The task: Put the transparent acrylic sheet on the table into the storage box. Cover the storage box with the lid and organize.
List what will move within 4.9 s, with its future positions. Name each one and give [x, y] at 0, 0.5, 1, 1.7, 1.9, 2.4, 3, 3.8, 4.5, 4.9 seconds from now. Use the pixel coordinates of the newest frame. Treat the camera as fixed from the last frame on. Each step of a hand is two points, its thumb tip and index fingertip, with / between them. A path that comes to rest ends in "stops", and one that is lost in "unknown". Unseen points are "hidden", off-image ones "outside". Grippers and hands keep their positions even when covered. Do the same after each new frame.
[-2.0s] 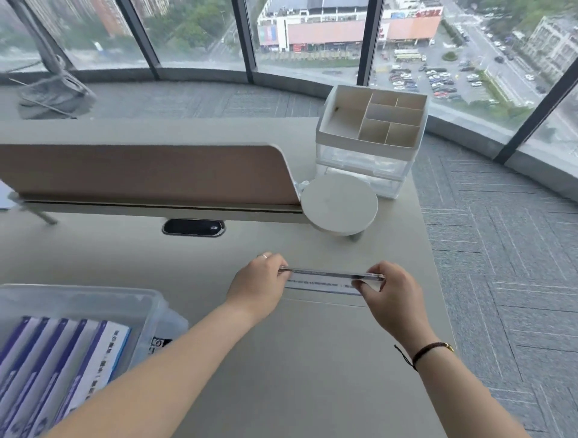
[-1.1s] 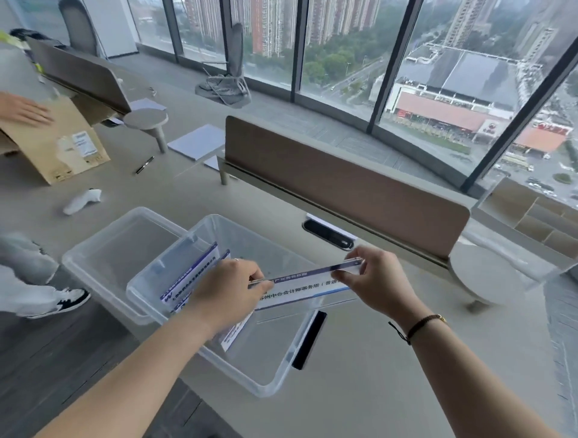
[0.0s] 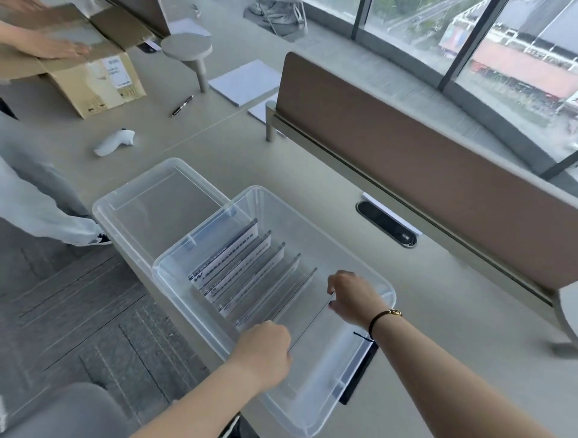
clear plastic box lid: [163, 221] [163, 221] [163, 221] [163, 221] [163, 221] [163, 221] [165, 221] [175, 219] [170, 159] [216, 206]
left hand: [285, 348]/[271, 359] [285, 344]/[273, 357] [282, 343]/[272, 357] [270, 309]/[274, 315] [266, 297]/[262, 314] [204, 212]/[208, 220] [126, 161]/[131, 161] [138, 160]/[136, 162] [131, 87]/[134, 91] [168, 122]/[170, 128]
right hand: [336, 299]/[331, 293] [329, 294]/[322, 289] [329, 296]/[322, 289] [309, 296]/[311, 274] [303, 292]/[304, 278] [252, 220]/[256, 216] [197, 185]/[208, 179] [216, 182]/[218, 186] [219, 103]/[231, 111] [276, 150]/[290, 158]

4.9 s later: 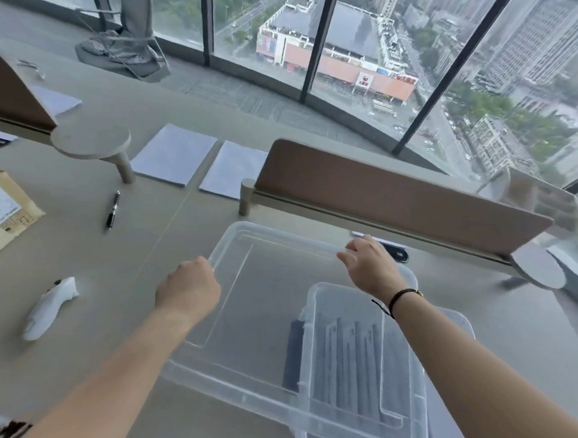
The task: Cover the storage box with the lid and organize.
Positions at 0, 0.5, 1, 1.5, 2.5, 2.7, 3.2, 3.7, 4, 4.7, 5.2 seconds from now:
clear plastic box lid: [294, 330] [387, 377] [387, 381] [387, 378] [382, 364] [382, 365] [386, 366] [382, 367] [390, 369] [379, 348] [381, 349]
clear storage box with black latches: [379, 366] [379, 366] [379, 366] [379, 366] [371, 370] [371, 371] [371, 371] [365, 371] [362, 359] stops
left hand: [203, 270]/[202, 273] [309, 337]/[304, 340] [310, 343]/[308, 356] [311, 343]/[305, 355] [310, 323]/[291, 337] [308, 324]/[293, 339] [312, 326]/[297, 340] [315, 332]/[295, 314] [387, 342]/[366, 305] [380, 343]/[360, 302] [386, 344]/[362, 303]
right hand: [340, 250]/[347, 250] [420, 302]/[420, 296] [434, 310]/[428, 301] [471, 349]/[478, 333] [475, 368]/[478, 386] [477, 369]/[478, 385] [480, 370]/[480, 385] [475, 367]/[472, 371] [433, 348]/[437, 323] [402, 336]/[407, 313] [403, 334]/[408, 312]

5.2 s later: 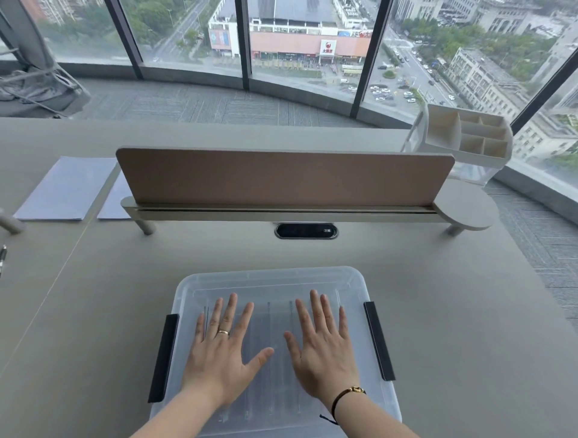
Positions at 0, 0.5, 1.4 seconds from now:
left hand: [268, 348]/[246, 306] [253, 360]/[235, 315] [248, 369]/[235, 317]
right hand: [287, 331]/[301, 302] [299, 366]/[304, 323] [296, 378]/[305, 339]

